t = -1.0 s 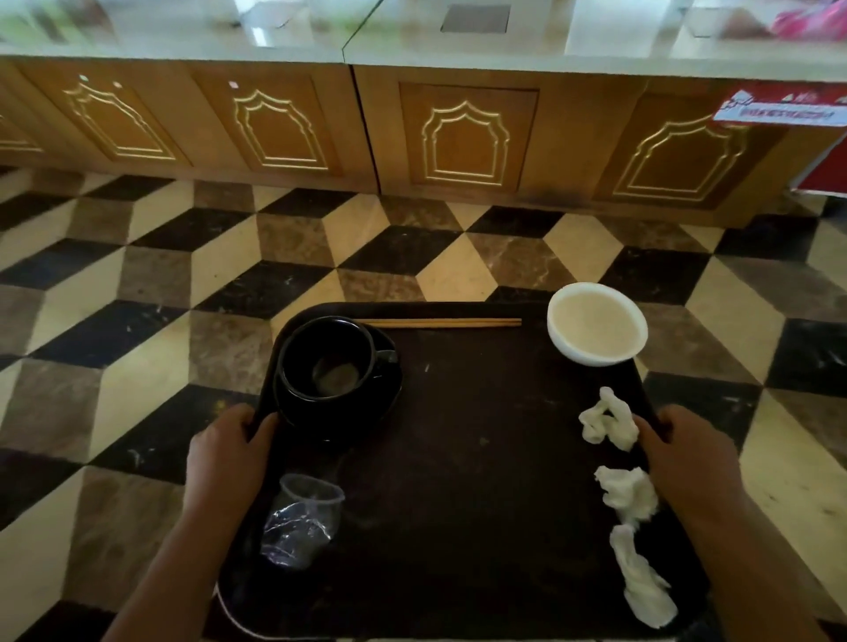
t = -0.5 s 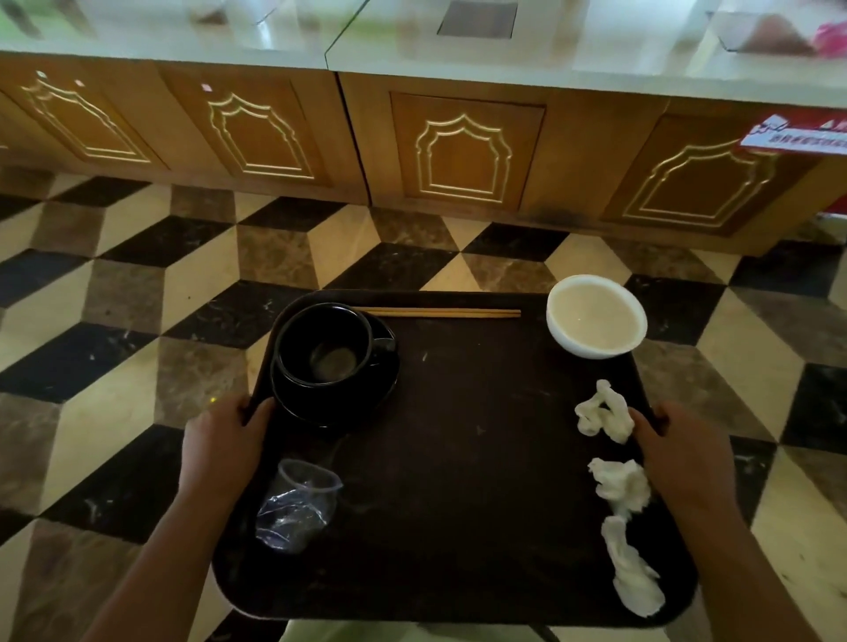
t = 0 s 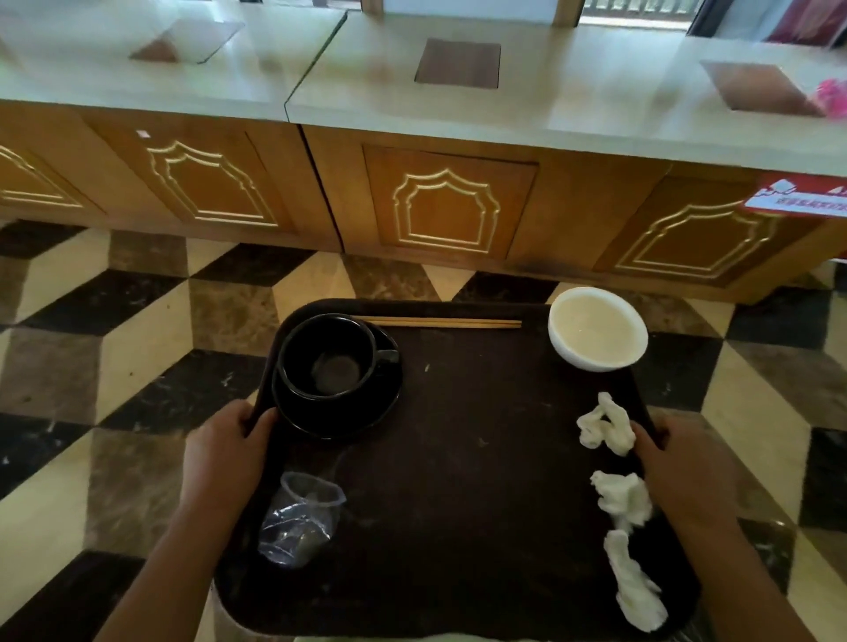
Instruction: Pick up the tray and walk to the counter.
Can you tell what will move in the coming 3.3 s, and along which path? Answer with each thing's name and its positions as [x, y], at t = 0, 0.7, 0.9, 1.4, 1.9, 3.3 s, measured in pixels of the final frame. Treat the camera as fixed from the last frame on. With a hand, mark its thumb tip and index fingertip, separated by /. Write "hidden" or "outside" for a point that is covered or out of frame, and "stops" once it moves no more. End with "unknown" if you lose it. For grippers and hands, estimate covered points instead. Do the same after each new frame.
dark serving tray with dishes: [459, 457] [461, 238] [475, 190] [478, 123] [465, 81] [461, 98]
left hand: [274, 410]/[269, 430] [338, 205]/[333, 217] [361, 163]/[357, 174] [386, 99]/[382, 108] [389, 62]/[384, 69] [389, 81]/[386, 89]
right hand: [633, 424]/[642, 450] [575, 216]/[581, 227] [576, 168]/[581, 175] [563, 107]/[568, 111] [540, 74]/[543, 77] [544, 77]/[540, 85]

